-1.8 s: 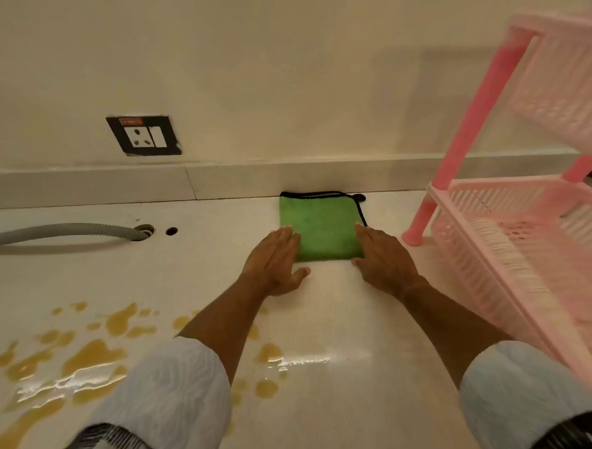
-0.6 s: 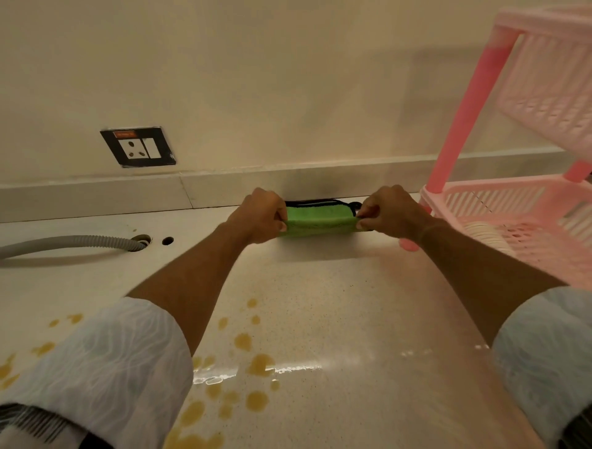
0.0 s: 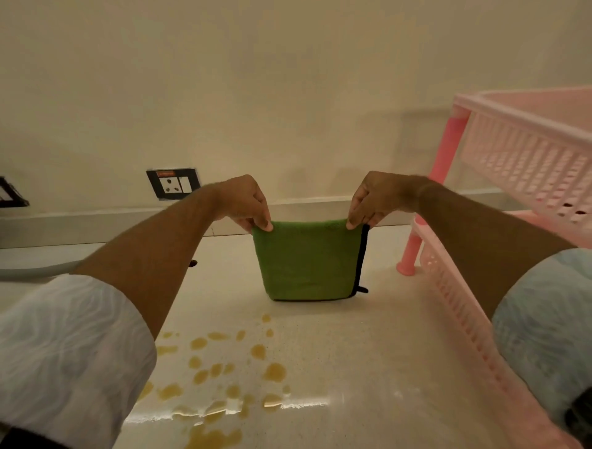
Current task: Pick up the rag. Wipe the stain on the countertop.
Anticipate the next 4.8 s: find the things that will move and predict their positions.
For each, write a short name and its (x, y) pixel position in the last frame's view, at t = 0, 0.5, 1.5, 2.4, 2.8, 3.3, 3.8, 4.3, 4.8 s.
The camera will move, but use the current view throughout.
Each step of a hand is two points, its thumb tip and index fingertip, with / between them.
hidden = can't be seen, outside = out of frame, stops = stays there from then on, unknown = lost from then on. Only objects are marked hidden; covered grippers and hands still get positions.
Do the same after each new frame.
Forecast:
green rag with black trim: (310, 260) (281, 276) outside outside outside outside (60, 378) (26, 427) (57, 406)
left hand: (267, 229)/(265, 224) (223, 248)/(222, 241) outside outside outside outside outside outside outside
right hand: (352, 229)/(351, 223) (324, 239)/(325, 231) (52, 292)/(66, 281) outside outside outside/(8, 362) (17, 359)/(80, 318) outside/(40, 358) (6, 397)/(63, 346)

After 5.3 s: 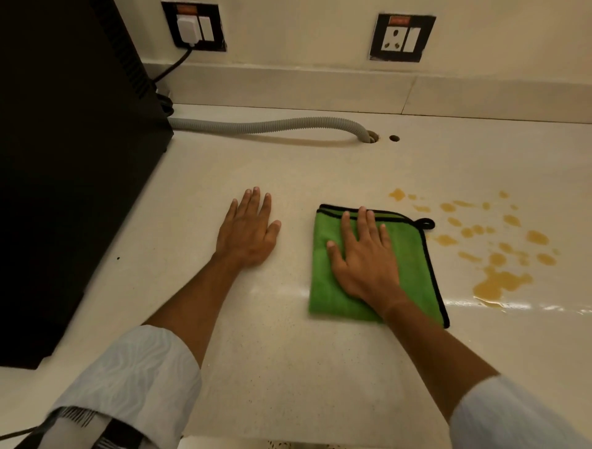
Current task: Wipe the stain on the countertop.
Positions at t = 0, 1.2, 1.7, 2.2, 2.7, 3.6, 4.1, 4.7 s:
green rag with black trim: (375, 266) (432, 246) (418, 240) (455, 234) (484, 254) (525, 250) (498, 263) (440, 232)
left hand: (274, 221)/(264, 192) (306, 218)/(295, 186) (310, 218)/(297, 185) (309, 217)/(297, 185) (310, 217)/(298, 185) (331, 219)/(319, 185) stops
right hand: (330, 238)/(350, 208) (400, 212)/(424, 192) (377, 226)/(385, 197) (414, 214)/(438, 194) (441, 226)/(470, 207) (489, 218)/(535, 213) (463, 252)/(483, 223) (406, 220)/(430, 191)

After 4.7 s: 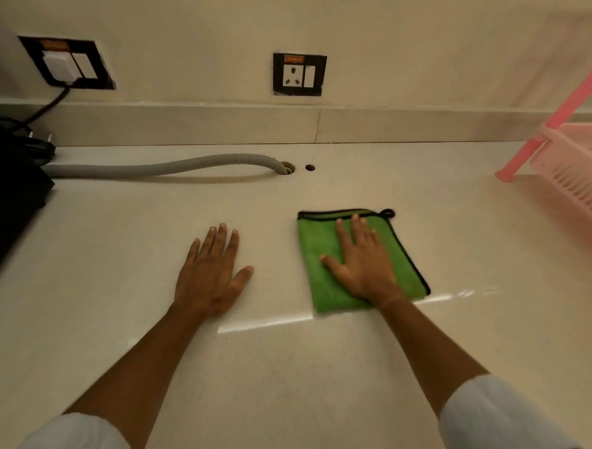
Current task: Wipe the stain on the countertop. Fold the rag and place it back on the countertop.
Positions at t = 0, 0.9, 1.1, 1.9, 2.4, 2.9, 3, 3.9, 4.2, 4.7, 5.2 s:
green rag with black trim: (358, 259) (329, 269) (309, 271) (304, 275) (305, 272) (306, 273) (306, 272) (312, 266) (314, 269) (311, 269) (313, 263)
left hand: (248, 262)/(232, 226) (212, 276)/(193, 239) (212, 275)/(193, 239) (264, 282)/(239, 235) (258, 231)/(247, 221) (250, 229)/(252, 224) (249, 225)/(250, 221) (277, 274)/(266, 235) (272, 317)/(272, 303) (265, 325)/(269, 301) (259, 306)/(263, 297)
right hand: (325, 252)/(345, 219) (289, 259)/(314, 226) (270, 263)/(295, 227) (331, 268)/(349, 233) (340, 226)/(337, 225) (334, 229)/(335, 229) (335, 227)/(336, 227) (341, 255)/(340, 235) (355, 296)/(349, 292) (364, 308)/(348, 297) (372, 289)/(372, 293)

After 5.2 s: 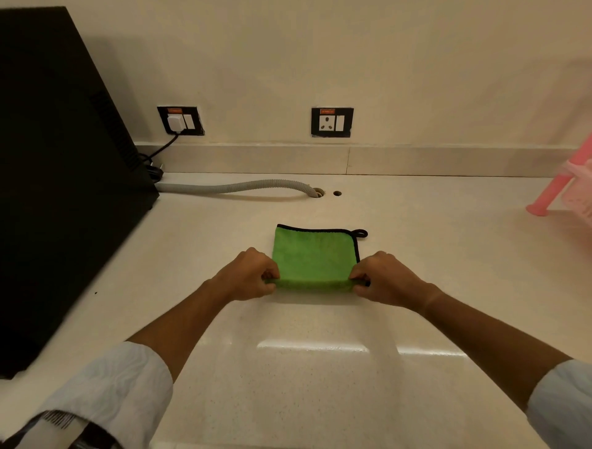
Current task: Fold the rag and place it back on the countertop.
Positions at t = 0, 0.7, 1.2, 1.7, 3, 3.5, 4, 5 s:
green rag with black trim: (315, 259) (323, 235) (345, 221) (411, 215) (489, 153) (481, 201) (465, 206) (451, 194)
left hand: (272, 285)/(276, 280) (278, 208)/(275, 200) (299, 186)/(296, 180) (372, 171)/(368, 163) (461, 143)/(456, 139) (447, 218)/(450, 218) (465, 207)/(450, 183) (453, 194)/(437, 178)
right hand: (360, 285)/(361, 289) (370, 204)/(370, 200) (401, 190)/(401, 185) (475, 179)/(476, 176) (525, 145)/(525, 141) (512, 223)/(516, 219) (467, 203)/(471, 187) (454, 191)/(458, 177)

